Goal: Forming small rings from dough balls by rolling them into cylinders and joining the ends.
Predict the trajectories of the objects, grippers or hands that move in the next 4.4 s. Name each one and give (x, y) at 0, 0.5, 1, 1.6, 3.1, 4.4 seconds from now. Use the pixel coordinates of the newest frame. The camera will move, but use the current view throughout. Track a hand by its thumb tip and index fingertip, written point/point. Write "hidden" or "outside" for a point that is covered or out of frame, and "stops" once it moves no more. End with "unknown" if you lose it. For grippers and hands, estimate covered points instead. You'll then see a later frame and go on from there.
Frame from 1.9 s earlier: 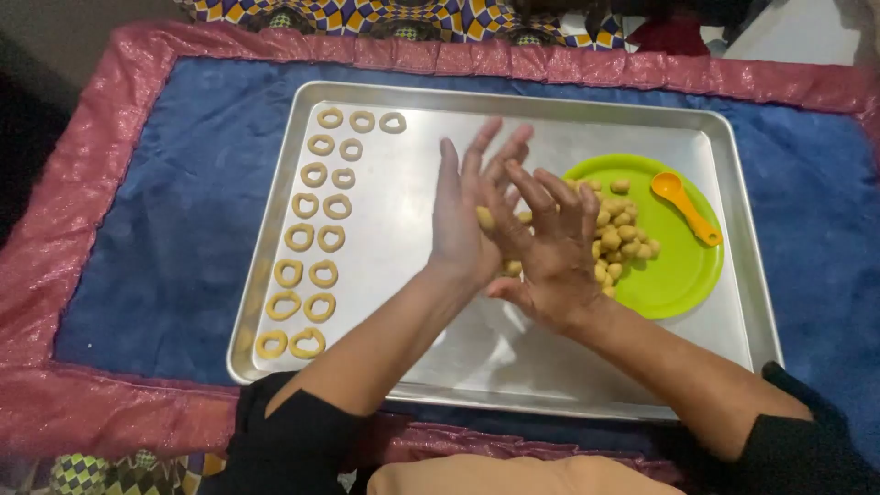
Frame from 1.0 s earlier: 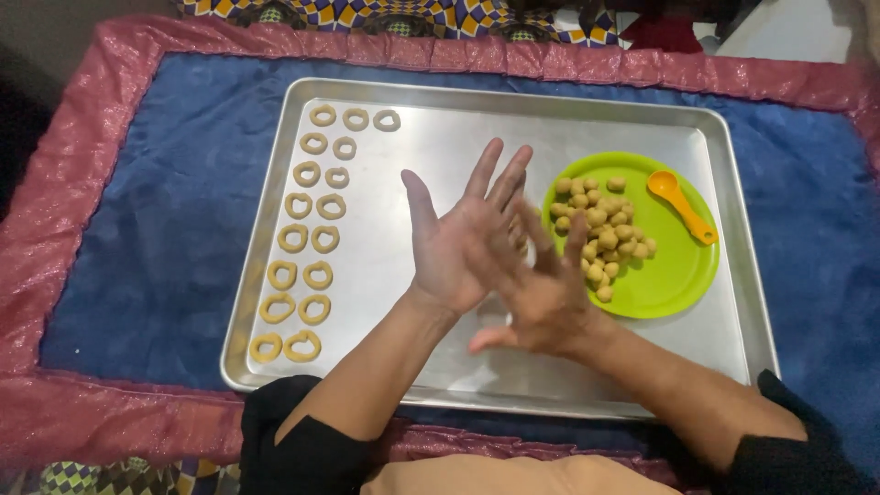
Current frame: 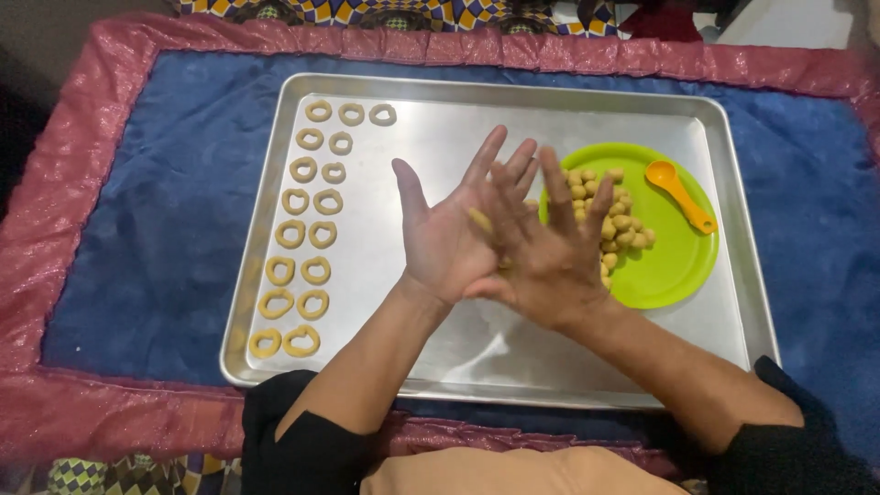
small yellow dough piece: (480, 220) (455, 248) hidden hidden (467, 212) (455, 240)
left hand: (398, 157)/(503, 127) (402, 161)/(506, 135) (401, 161)/(507, 135) (405, 163)/(507, 141) (399, 158)/(508, 132) (412, 161)/(519, 142)
right hand: (462, 298)/(473, 189) (457, 348)/(450, 245) (459, 341)/(450, 238) (452, 340)/(451, 229) (470, 313)/(466, 203) (457, 351)/(450, 244)

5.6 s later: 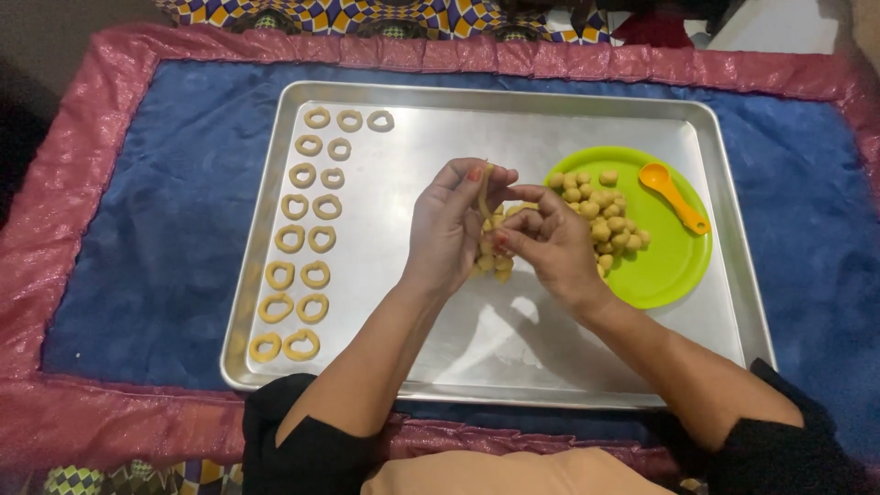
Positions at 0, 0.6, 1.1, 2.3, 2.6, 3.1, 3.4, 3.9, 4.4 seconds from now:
small yellow dough piece: (484, 195) (526, 200) (514, 209) (372, 149) stops
small yellow dough piece: hidden hidden hidden hidden hidden hidden hidden (460, 232) (511, 207)
left hand: (479, 170)/(489, 173) (518, 195)/(518, 191) (519, 200)/(521, 198) (355, 142)/(356, 127) (359, 122)/(362, 114) (475, 176)/(471, 149) (482, 182)/(472, 154) (390, 166)/(448, 133) (484, 184)/(486, 178)
right hand: (493, 235)/(506, 187) (541, 192)/(539, 176) (510, 204)/(515, 188) (378, 139)/(381, 135) (426, 143)/(417, 150) (467, 224)/(470, 209) (455, 224)/(456, 206) (462, 255)/(463, 233) (514, 200)/(515, 184)

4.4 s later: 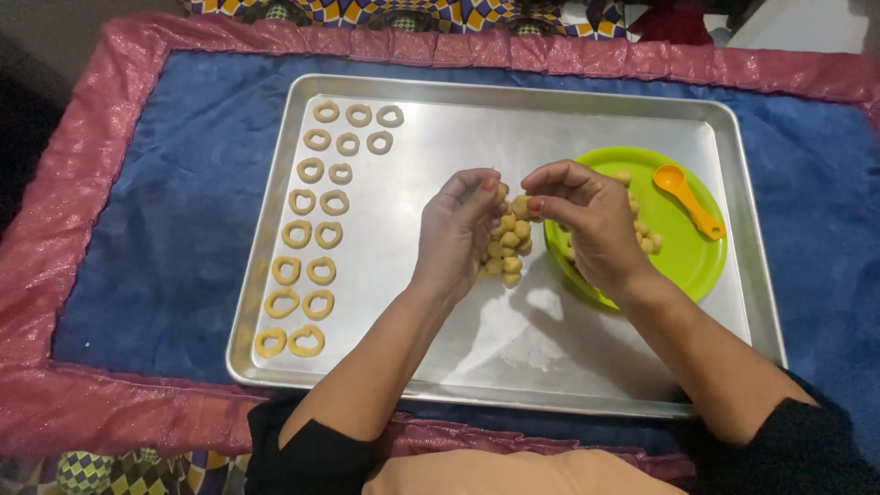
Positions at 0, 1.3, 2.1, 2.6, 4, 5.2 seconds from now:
small yellow dough piece: (521, 206) hidden (470, 219) hidden (466, 229) (443, 239)
left hand: (495, 182)/(496, 176) (392, 173)/(469, 132) (395, 169)/(488, 133) (390, 164)/(493, 132) (401, 161)/(505, 138) (399, 157)/(503, 137)
right hand: (525, 200)/(526, 183) (441, 369)/(448, 246) (454, 340)/(459, 223) (450, 333)/(454, 221) (459, 322)/(459, 212) (453, 345)/(438, 246)

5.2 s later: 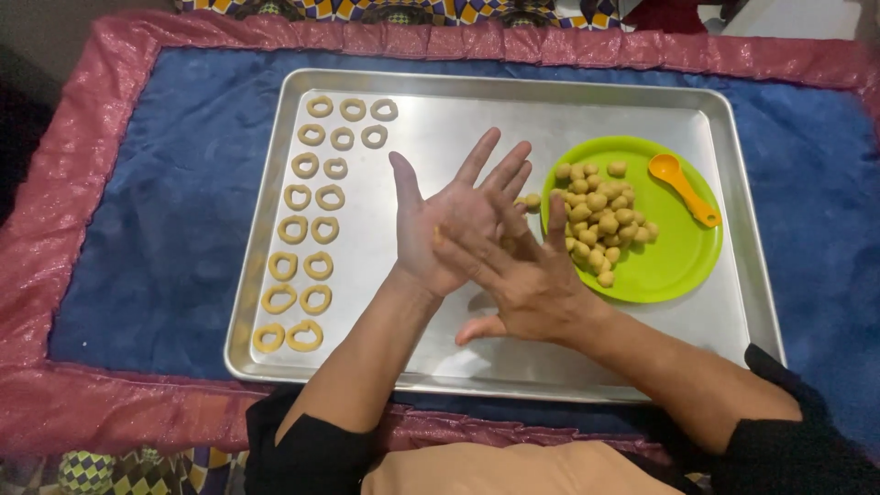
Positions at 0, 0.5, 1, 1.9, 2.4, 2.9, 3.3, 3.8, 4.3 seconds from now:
small yellow dough piece: (439, 234) (470, 224) (458, 216) (452, 224) (479, 211) (507, 197) (491, 186) (523, 195) (494, 193)
left hand: (393, 152)/(498, 130) (398, 153)/(506, 132) (393, 153)/(500, 131) (401, 155)/(511, 136) (438, 168)/(533, 150) (506, 179)/(514, 179) (470, 159)/(468, 157) (509, 193)/(511, 185) (490, 187)/(491, 176)
right hand: (451, 341)/(434, 242) (469, 314)/(462, 201) (459, 314)/(454, 202) (451, 336)/(447, 225) (477, 243)/(484, 224) (529, 190)/(525, 164) (528, 195)/(528, 182) (531, 183)/(535, 170) (491, 184)/(495, 174)

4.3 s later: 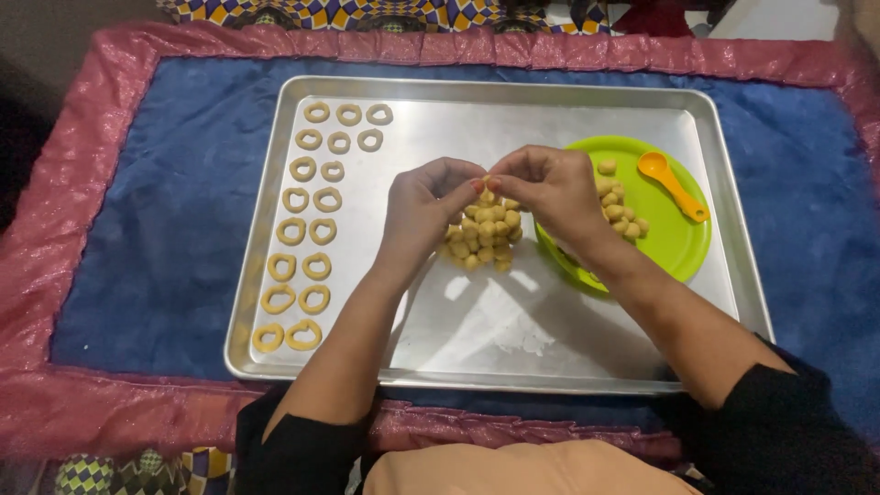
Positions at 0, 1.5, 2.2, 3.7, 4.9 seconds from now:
small yellow dough piece: (487, 190) hidden (369, 166) stops
left hand: (484, 186)/(484, 175) (416, 119)/(413, 105) (417, 153)/(469, 129) (398, 160)/(502, 129) (407, 159)/(516, 137)
right hand: (484, 183)/(488, 173) (481, 180)/(471, 183) (491, 204)/(491, 189) (459, 328)/(461, 212) (470, 339)/(460, 231)

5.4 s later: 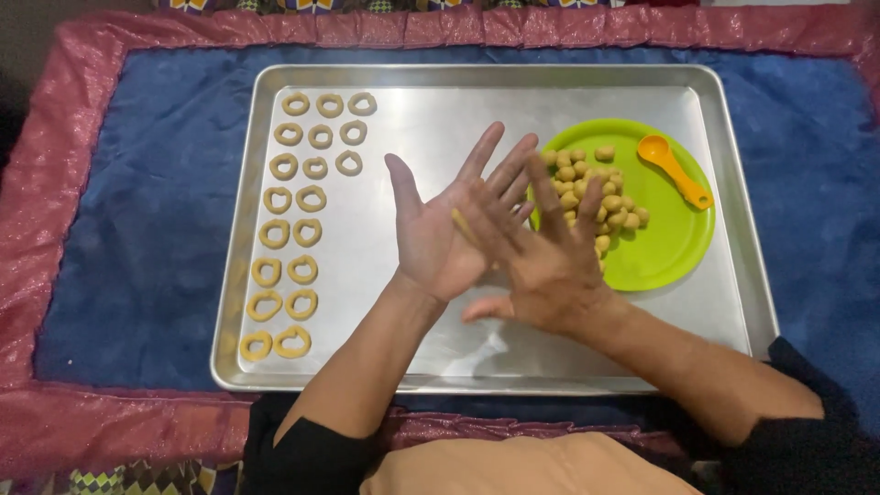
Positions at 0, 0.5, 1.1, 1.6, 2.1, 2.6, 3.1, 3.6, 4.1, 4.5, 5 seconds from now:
small yellow dough piece: (463, 226) (436, 252) (454, 237) (468, 225) (468, 222) (467, 220) (466, 217) (456, 224) (481, 235) (496, 252) (479, 186)
left hand: (386, 154)/(501, 124) (390, 151)/(507, 125) (389, 153)/(504, 126) (393, 152)/(509, 128) (388, 151)/(505, 125) (390, 151)/(510, 126) (393, 149)/(520, 129) (393, 152)/(511, 128) (400, 149)/(528, 132) (426, 162)/(532, 161) (476, 162)/(481, 155)
right hand: (458, 323)/(458, 205) (454, 368)/(430, 260) (450, 330)/(442, 220) (459, 313)/(464, 196) (453, 329)/(441, 225) (461, 330)/(455, 213) (464, 317)/(461, 199) (456, 330)/(456, 210) (476, 293)/(480, 173) (477, 219)/(485, 206) (475, 223)/(481, 176)

